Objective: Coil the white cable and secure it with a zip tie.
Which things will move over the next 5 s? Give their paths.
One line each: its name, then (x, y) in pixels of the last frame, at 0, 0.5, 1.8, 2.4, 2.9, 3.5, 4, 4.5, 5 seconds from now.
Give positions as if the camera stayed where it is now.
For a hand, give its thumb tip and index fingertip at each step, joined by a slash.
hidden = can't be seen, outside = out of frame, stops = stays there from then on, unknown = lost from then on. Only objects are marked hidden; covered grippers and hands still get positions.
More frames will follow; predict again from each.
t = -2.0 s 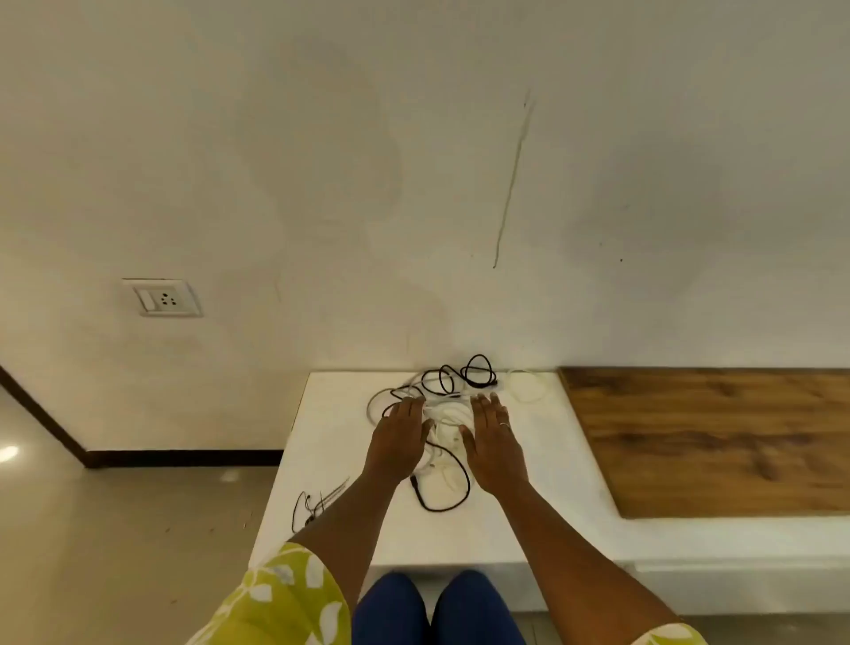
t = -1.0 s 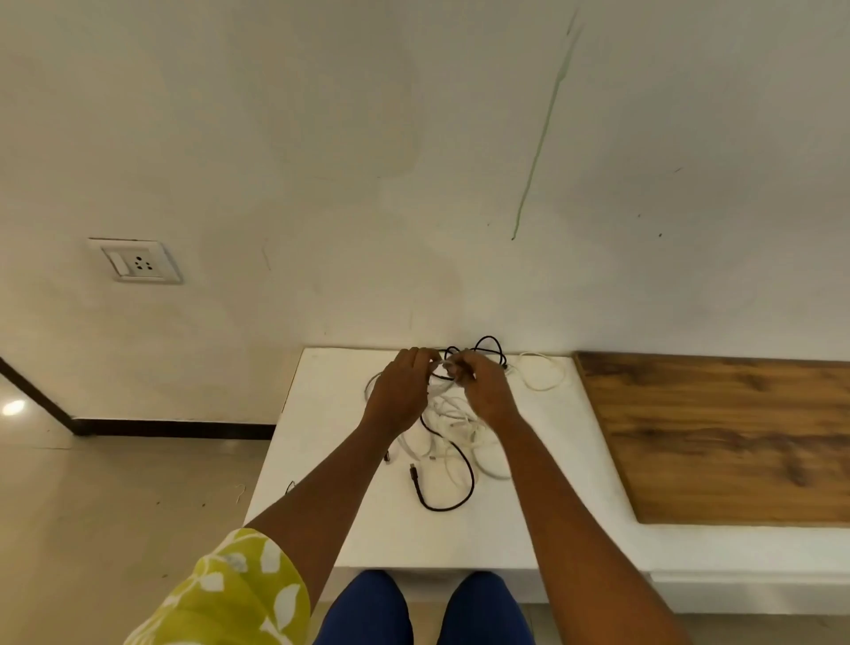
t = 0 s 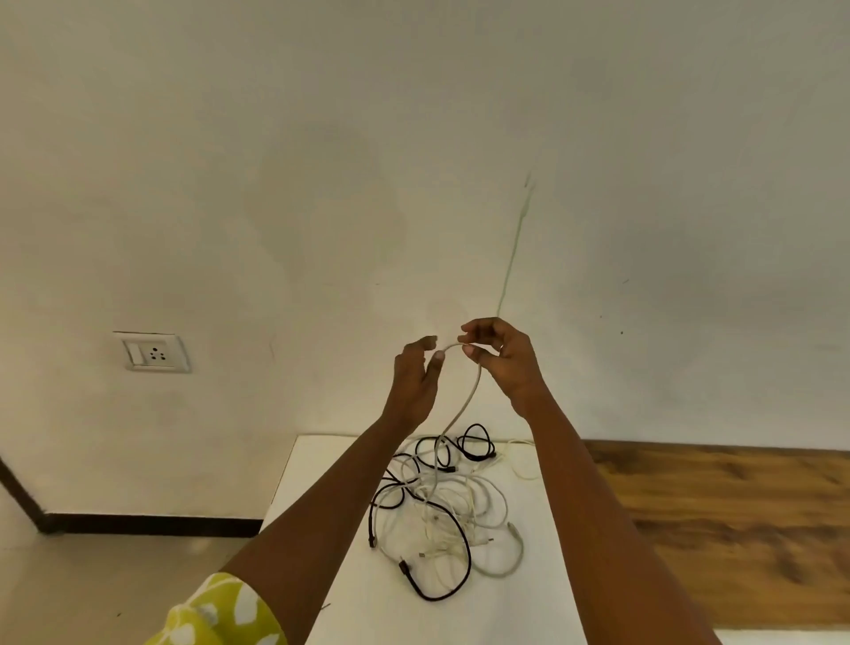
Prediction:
grey-white cable: (473, 383) (459, 368) (455, 322) (450, 360) (437, 391) (450, 345) (453, 391) (471, 415) (467, 359)
left hand: (435, 353)/(436, 343) (438, 301)/(451, 318) (365, 387)/(383, 390) (466, 419)/(460, 431) (453, 386)/(460, 399) (434, 322)/(443, 330) (434, 354)/(444, 376) (456, 378)/(456, 407) (428, 334)/(436, 350)
right hand: (466, 349)/(463, 333) (463, 357)/(453, 342) (501, 325)/(489, 318) (470, 332)/(464, 321) (456, 448)/(454, 435) (493, 415)/(484, 417) (538, 419)/(527, 424) (488, 418)/(474, 400) (479, 372)/(459, 385)

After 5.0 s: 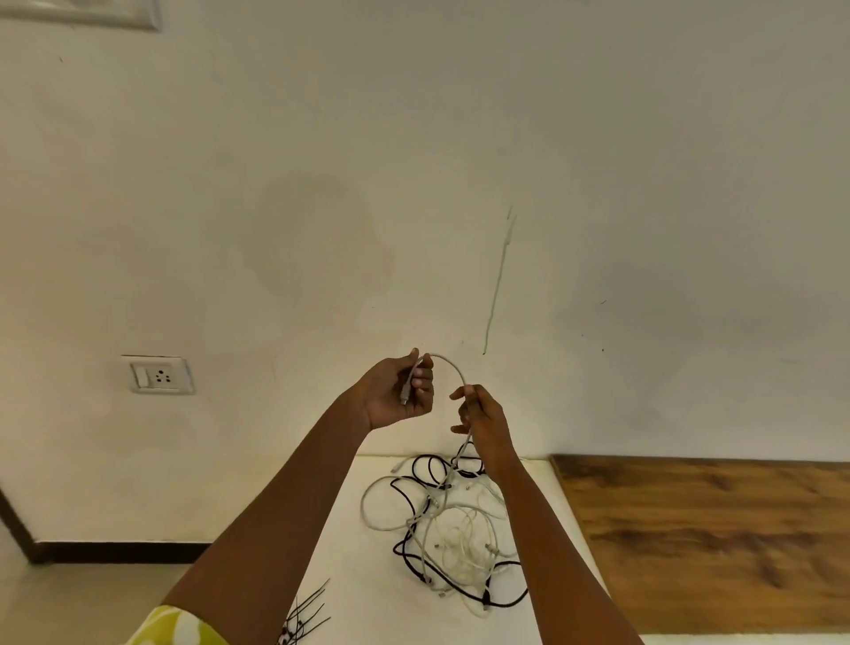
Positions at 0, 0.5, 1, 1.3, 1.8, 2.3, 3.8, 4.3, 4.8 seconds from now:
grey-white cable: (458, 374) (420, 377) (432, 366) (441, 363) (415, 333) (416, 348) (412, 356) (441, 380) (408, 349)
left hand: (422, 351)/(429, 365) (354, 315)/(369, 315) (407, 357)/(420, 363) (432, 349)/(446, 369) (350, 277)/(352, 281) (388, 330)/(403, 340) (378, 314)/(388, 325) (430, 350)/(445, 372) (375, 304)/(386, 312)
right hand: (469, 386)/(451, 398) (442, 392)/(435, 408) (442, 362)/(435, 373) (448, 344)/(446, 357) (451, 360)/(446, 379) (443, 344)/(436, 362) (447, 351)/(438, 365) (452, 347)/(446, 355) (444, 376)/(430, 387)

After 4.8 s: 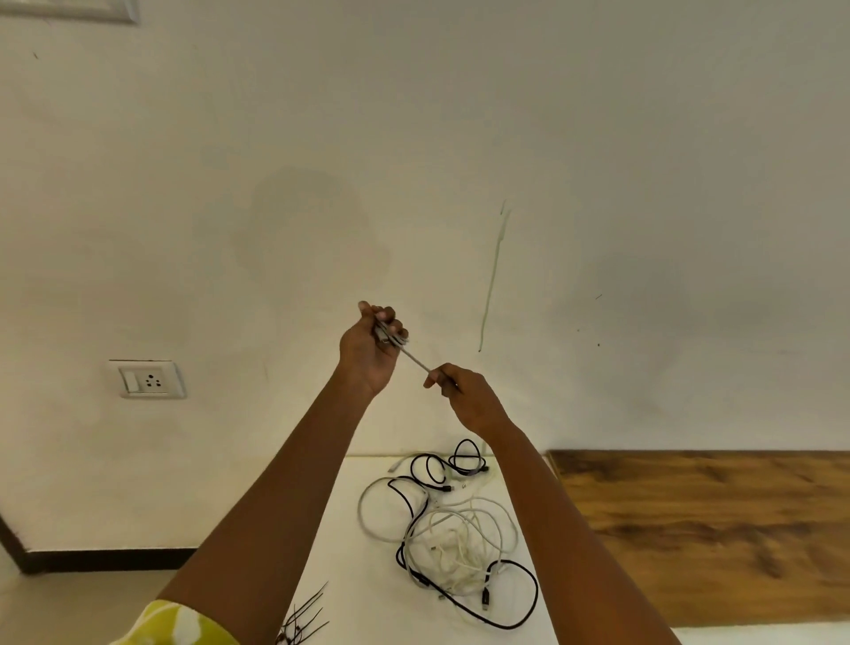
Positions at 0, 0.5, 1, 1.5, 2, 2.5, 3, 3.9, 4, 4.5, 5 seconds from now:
grey-white cable: (402, 348) (395, 373) (436, 399) (410, 358) (408, 389) (420, 412) (425, 420) (421, 468) (418, 474) (407, 506) (387, 536)
left hand: (367, 303)/(379, 311) (365, 341)/(377, 341) (427, 369)/(442, 393) (386, 333)/(399, 334) (406, 361)/(417, 376) (420, 375)/(442, 421) (410, 399)/(424, 428) (420, 457)/(414, 431) (418, 463)/(410, 440) (407, 489)/(404, 476) (365, 505)/(369, 500)
right hand: (439, 374)/(425, 386) (444, 366)/(438, 382) (456, 355)/(449, 367) (439, 392)/(428, 379) (426, 387)/(418, 386) (434, 411)/(430, 387) (430, 421)/(420, 400) (424, 449)/(427, 439) (421, 452)/(423, 443) (412, 481)/(406, 476) (399, 510)/(388, 512)

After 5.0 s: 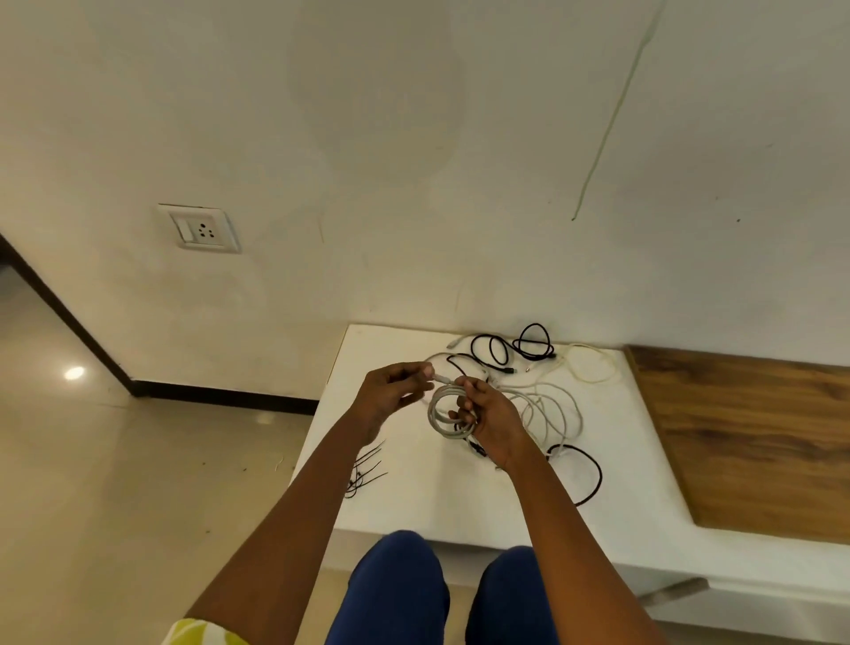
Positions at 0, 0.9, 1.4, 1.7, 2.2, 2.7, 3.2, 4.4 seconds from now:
grey-white cable: (450, 408) (446, 437) (444, 435) (456, 431) (491, 410) stops
black zip tie: hidden (331, 459) (331, 452) (368, 401) (482, 384) (489, 387) stops
left hand: (429, 376)/(432, 372) (328, 468)/(321, 477) (319, 466)/(319, 481) (368, 411)/(369, 424) (467, 388)/(471, 392) (493, 405)/(494, 401) (489, 405)/(493, 406) (478, 408)/(484, 418)
right hand: (464, 385)/(453, 386) (456, 418)/(453, 412) (457, 414)/(450, 407) (466, 409)/(454, 402) (486, 388)/(483, 385) (497, 390)/(490, 386) (491, 391)/(480, 394) (497, 401)/(490, 387)

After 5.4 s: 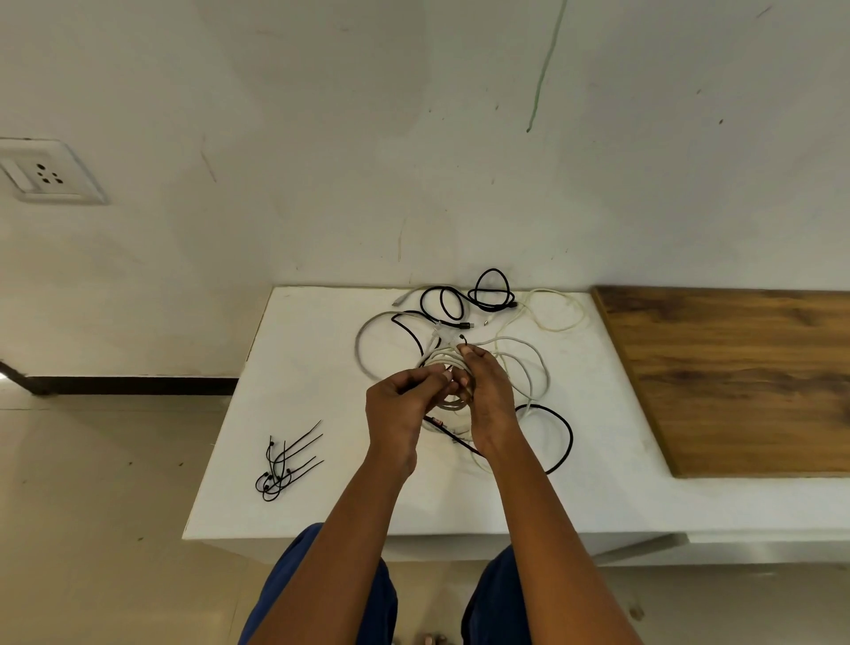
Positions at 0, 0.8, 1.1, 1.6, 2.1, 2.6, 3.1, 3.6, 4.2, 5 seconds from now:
black zip tie: (458, 346) (441, 344) stops
left hand: (446, 376)/(445, 369) (432, 352)/(428, 342) (435, 355)/(439, 339) (440, 356)/(440, 348) (437, 353)/(437, 346) (438, 353)/(439, 345) (434, 349)/(435, 342) (431, 351)/(431, 340) (432, 355)/(436, 350) (420, 344)/(428, 342)
right hand: (461, 350)/(455, 347) (449, 348)/(439, 360) (452, 352)/(442, 367) (450, 353)/(442, 369) (448, 352)/(442, 365) (449, 347)/(443, 361) (446, 349)/(442, 352) (441, 352)/(436, 351) (443, 354)/(435, 356) (441, 360)/(433, 354)

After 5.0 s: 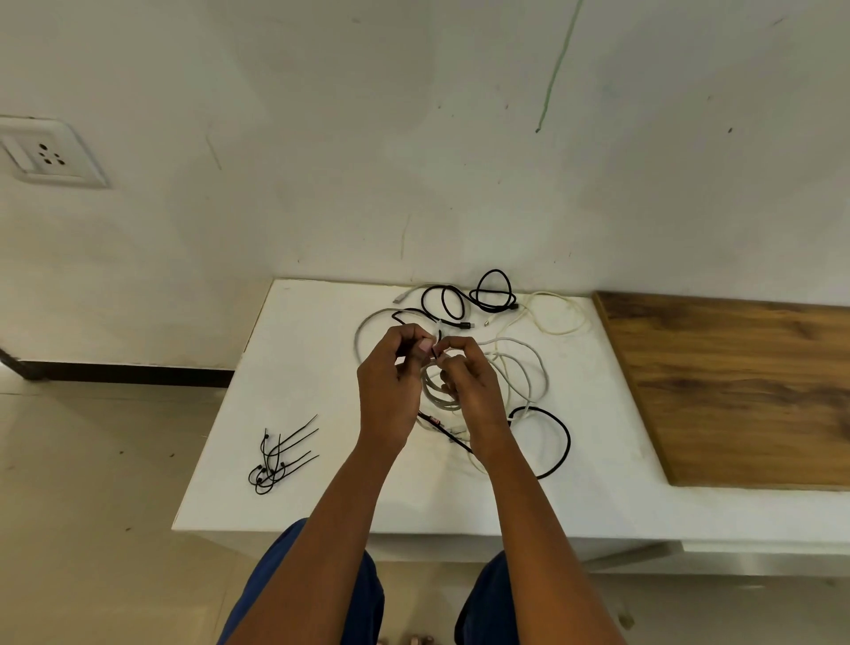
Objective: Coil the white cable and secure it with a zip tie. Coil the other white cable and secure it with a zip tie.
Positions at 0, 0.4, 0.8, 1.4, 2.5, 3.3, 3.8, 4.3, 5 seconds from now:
grey-white cable: (440, 382) (438, 381) (439, 380) (417, 387) (293, 330) stops
black zip tie: (440, 340) (437, 340) (437, 337) (422, 346) (308, 302) stops
long white cable: (505, 362) (505, 362) (505, 362) (505, 362) (505, 362) (505, 362) (466, 373) (462, 338) (431, 338)
left hand: (422, 341)/(430, 338) (424, 343)/(431, 340) (423, 344)/(430, 339) (415, 332)/(413, 322) (280, 334)/(272, 332) (376, 339)/(401, 351) (449, 409)/(471, 396) (428, 365)/(451, 393) (350, 334)/(354, 336)
right hand: (442, 358)/(434, 351) (444, 361)/(436, 356) (442, 355)/(434, 357) (430, 364)/(418, 350) (316, 345)/(312, 330) (402, 341)/(385, 337) (477, 378)/(464, 368) (502, 363)/(502, 338) (475, 372)/(462, 380)

